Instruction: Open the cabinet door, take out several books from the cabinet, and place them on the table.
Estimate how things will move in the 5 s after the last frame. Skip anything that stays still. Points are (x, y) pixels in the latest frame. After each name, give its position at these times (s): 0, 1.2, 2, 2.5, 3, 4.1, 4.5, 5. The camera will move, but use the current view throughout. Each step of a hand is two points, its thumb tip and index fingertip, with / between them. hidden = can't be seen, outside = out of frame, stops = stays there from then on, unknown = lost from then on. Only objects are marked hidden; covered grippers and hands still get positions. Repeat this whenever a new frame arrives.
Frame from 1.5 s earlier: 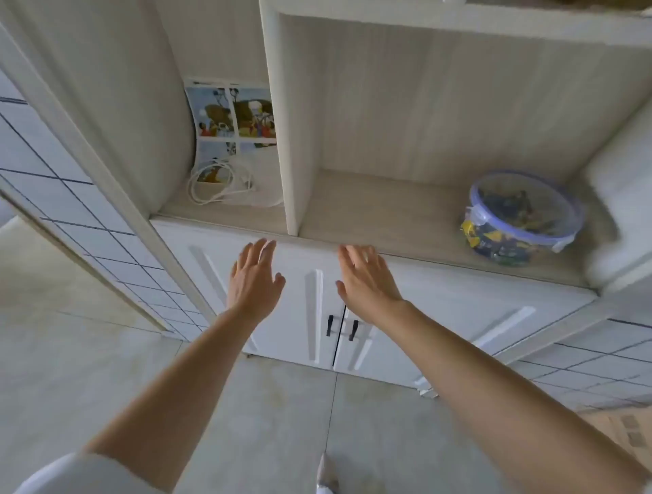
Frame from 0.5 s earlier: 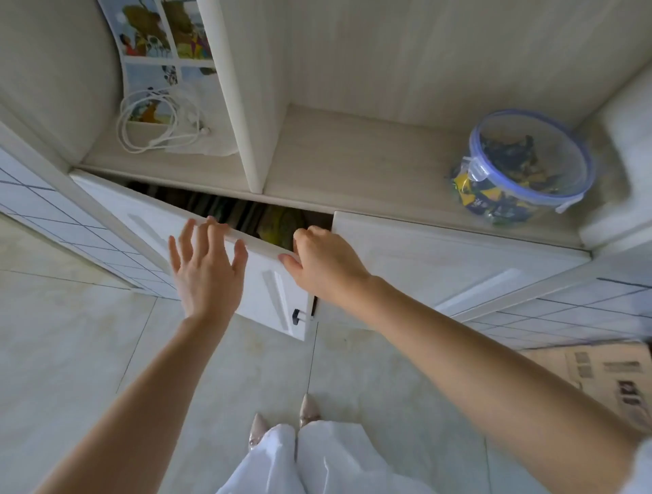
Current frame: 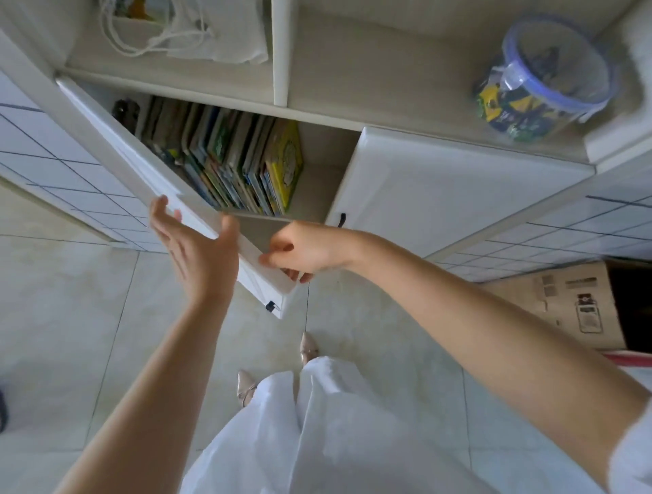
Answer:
white cabinet door, left-hinged: (194, 209) (72, 257) (124, 211) stops
white cabinet door, right-hinged: (438, 194) (438, 194) (422, 197) (388, 202) stops
stack of books with yellow cover: (280, 165) (280, 165) (280, 165) (279, 169) (283, 162) (295, 154) (303, 150) (295, 194)
left hand: (226, 216)/(175, 197) outside (198, 227)/(196, 200) (268, 202)/(250, 183) (267, 196)/(250, 179) (285, 203)/(264, 180) (295, 193)/(273, 181) (284, 220)/(268, 212)
right hand: (258, 256)/(278, 270) outside/(9, 365) (265, 208)/(269, 213) (259, 158)/(272, 162) (253, 164)/(269, 158) (262, 165)/(281, 158) (271, 168)/(283, 161) (272, 176)/(277, 189)

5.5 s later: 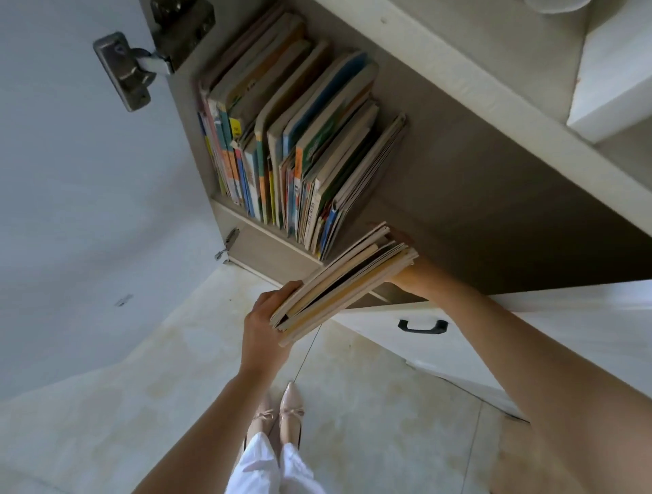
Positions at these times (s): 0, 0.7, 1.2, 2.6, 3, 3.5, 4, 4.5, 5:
stack of books with yellow cover: (343, 283) (310, 347) outside hidden hidden hidden hidden hidden hidden
left hand: (306, 316)/(302, 284) (265, 400)/(251, 347) outside unknown
right hand: (377, 252)/(376, 244) (367, 333)/(362, 297) outside unknown

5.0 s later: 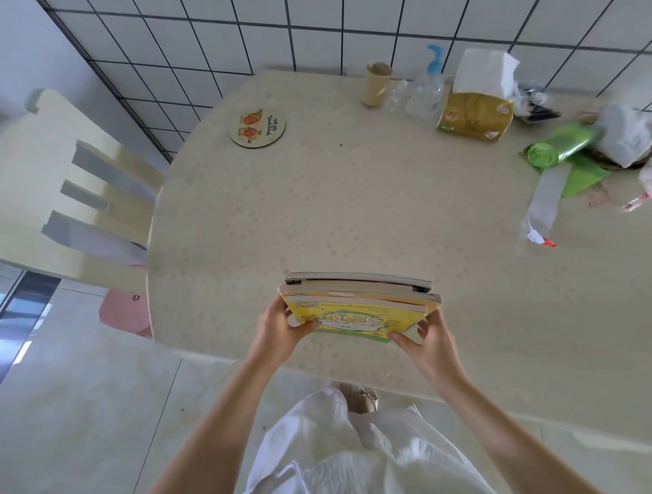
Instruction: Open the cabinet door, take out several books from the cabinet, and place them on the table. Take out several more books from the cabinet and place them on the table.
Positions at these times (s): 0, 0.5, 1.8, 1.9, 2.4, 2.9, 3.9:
stack of books with yellow cover: (359, 306) (361, 305) (348, 239) (350, 239) (350, 238) (352, 237) (352, 247)
left hand: (316, 324)/(307, 303) (321, 322)/(305, 300) (322, 238)/(314, 234) (323, 239)/(313, 236) (319, 235)/(314, 245) (328, 254)/(319, 236) (430, 358)/(442, 352)
right hand: (388, 337)/(408, 297) (388, 326)/(405, 297) (373, 248)/(377, 249) (373, 246)/(378, 248) (378, 256)/(382, 254) (399, 273)/(406, 265) (475, 452)/(481, 441)

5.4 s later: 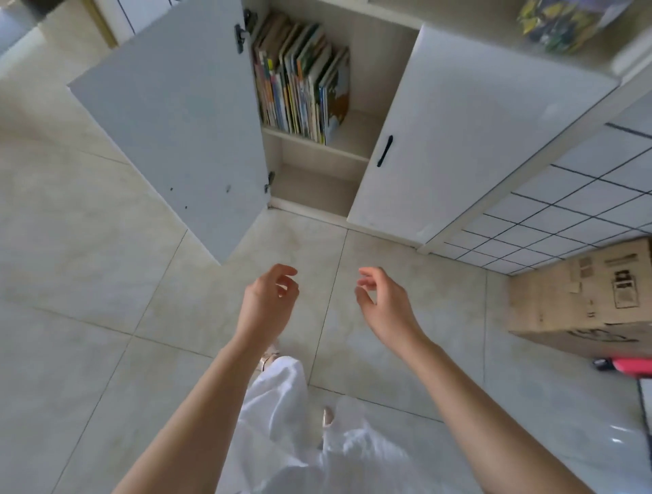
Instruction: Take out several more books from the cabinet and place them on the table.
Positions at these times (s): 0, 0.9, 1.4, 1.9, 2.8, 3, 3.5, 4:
left hand: (290, 285)/(297, 274) (310, 119)/(313, 115) (306, 113)/(308, 104) (319, 107)/(316, 88) (321, 113)/(312, 90) (322, 113)/(316, 91) (326, 123)/(322, 104) (341, 117)/(327, 99)
right hand: (359, 288)/(361, 272) (353, 105)/(353, 103) (330, 84)/(331, 97) (316, 71)/(331, 86) (313, 68)/(328, 89) (313, 69)/(325, 90) (320, 79)/(329, 89) (327, 89)/(340, 82)

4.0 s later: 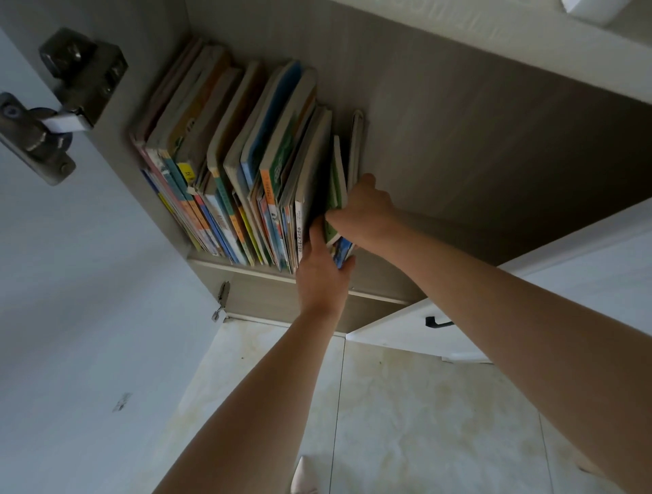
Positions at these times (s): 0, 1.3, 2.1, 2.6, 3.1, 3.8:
stack of books with tree cover: (344, 194) (337, 223) (338, 241) (323, 251) (290, 256) (289, 353)
left hand: (355, 255)/(322, 219) (337, 297)/(306, 243) (327, 309)/(305, 264) (304, 307)/(281, 266) (282, 316)/(261, 274) (233, 470)/(213, 399)
right hand: (328, 211)/(352, 191) (306, 183)/(350, 176) (314, 234)/(356, 203) (362, 256)/(361, 207) (333, 259)/(334, 210) (358, 372)/(357, 308)

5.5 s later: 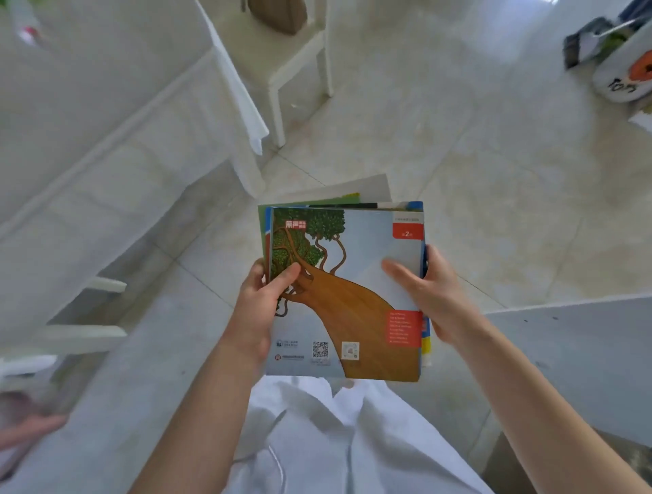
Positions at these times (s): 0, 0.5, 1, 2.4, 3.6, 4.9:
stack of books with tree cover: (344, 288) (90, 232) outside outside outside outside
left hand: (297, 265)/(292, 257) (22, 229)/(27, 231) outside outside outside outside
right hand: (383, 256)/(398, 242) (106, 186)/(132, 174) outside/(15, 117) outside outside outside

